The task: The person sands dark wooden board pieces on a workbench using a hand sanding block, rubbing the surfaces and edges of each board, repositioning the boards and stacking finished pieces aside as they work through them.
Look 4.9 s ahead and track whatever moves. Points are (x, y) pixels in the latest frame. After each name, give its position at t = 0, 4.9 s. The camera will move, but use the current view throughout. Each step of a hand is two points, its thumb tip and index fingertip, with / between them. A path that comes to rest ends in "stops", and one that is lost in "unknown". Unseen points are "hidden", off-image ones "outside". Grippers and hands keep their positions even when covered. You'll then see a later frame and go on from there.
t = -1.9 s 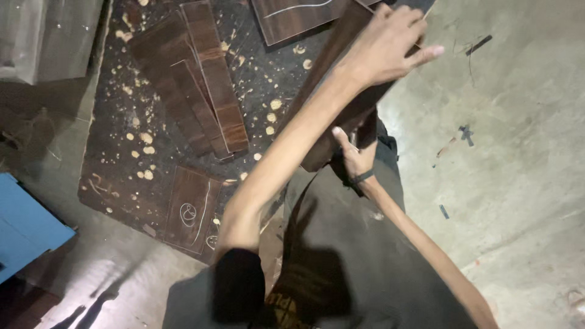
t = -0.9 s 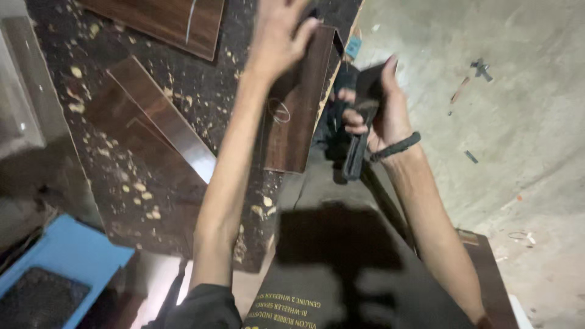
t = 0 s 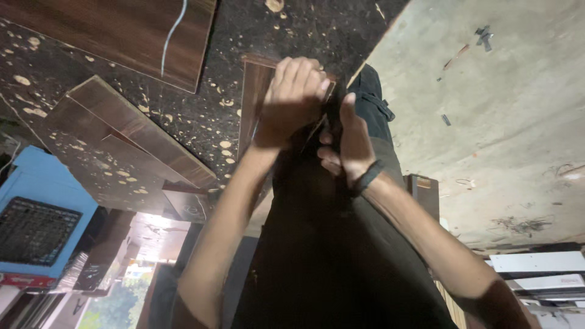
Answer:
dark wooden board with chalk mark: (272, 123) (284, 84)
metal scraper with black handle: (333, 123) (447, 103)
left hand: (326, 78)/(316, 75) (346, 70)/(291, 29)
right hand: (355, 93)/(329, 130) (427, 91)/(458, 67)

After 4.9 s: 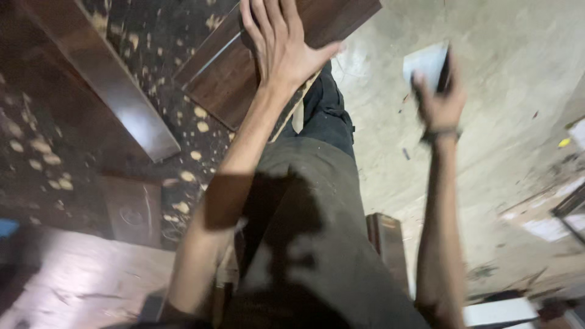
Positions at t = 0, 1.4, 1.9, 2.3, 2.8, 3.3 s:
dark wooden board with chalk mark: (274, 44) hidden hidden hidden (274, 91) (270, 94)
metal scraper with black handle: (431, 80) (342, 109) (369, 26) outside (373, 105) (381, 52)
right hand: (413, 67)/(438, 46) (337, 99)/(366, 82) unknown

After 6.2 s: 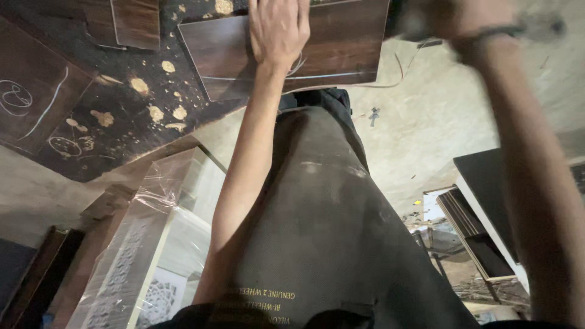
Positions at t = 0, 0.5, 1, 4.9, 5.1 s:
dark wooden board with chalk mark: hidden (286, 44) (289, 33) (329, 33) (322, 24)
metal scraper with black handle: (443, 20) (404, 72) (370, 118) (314, 129) (295, 118)
right hand: (430, 8)/outside (485, 118)/(510, 109) (374, 86)/(397, 81) (314, 112)/(335, 108) (296, 101)/(317, 95)

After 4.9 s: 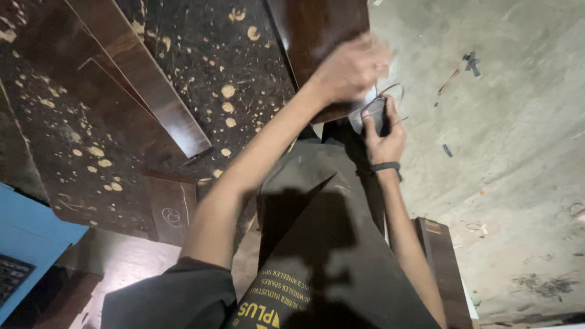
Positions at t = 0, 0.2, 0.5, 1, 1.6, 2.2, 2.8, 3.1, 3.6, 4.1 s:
dark wooden board with chalk mark: (324, 37) (315, 35) (303, 32) (301, 26) (250, 81) (257, 81) (264, 82) (265, 92) (269, 91) (272, 90)
metal scraper with black handle: (377, 123) (348, 126) (343, 111) outside (366, 100) (382, 53) (389, 74) (399, 66) (404, 29) outside
right hand: (365, 108)/(387, 89) (338, 111)/(356, 92) (329, 83)/(347, 59) outside (348, 78)/(369, 51) (378, 12)/(387, 12) (367, 76)/(390, 35) (371, 70)/(369, 30) (360, 65)/(346, 43) outside

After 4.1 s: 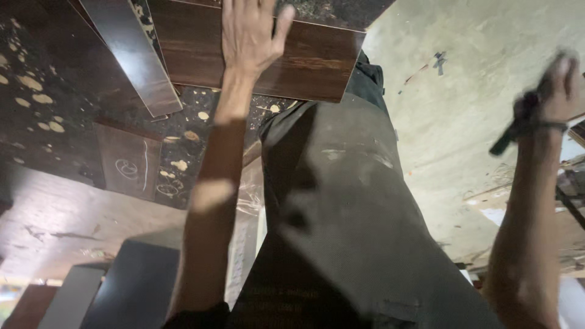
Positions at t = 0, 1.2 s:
dark wooden board with chalk mark: (258, 53) (264, 20)
metal scraper with black handle: (530, 105) (367, 83)
left hand: (297, 18)/outside (271, 86)/(285, 59)
right hand: (561, 56)/(553, 58) (346, 65)/(365, 43)

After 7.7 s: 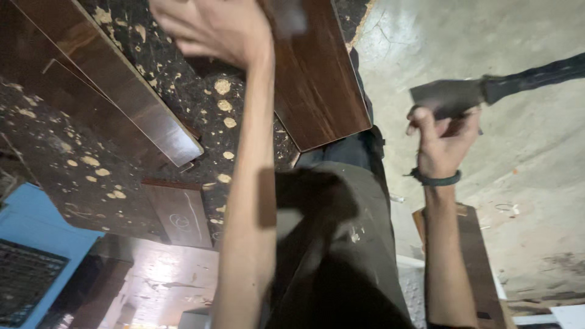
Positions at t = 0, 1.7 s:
dark wooden board with chalk mark: (306, 59) (284, 69)
metal scraper with black handle: (489, 89) (445, 56)
left hand: outside (255, 69)/(222, 45)
right hand: (418, 106)/(443, 99) (392, 72)/(416, 63)

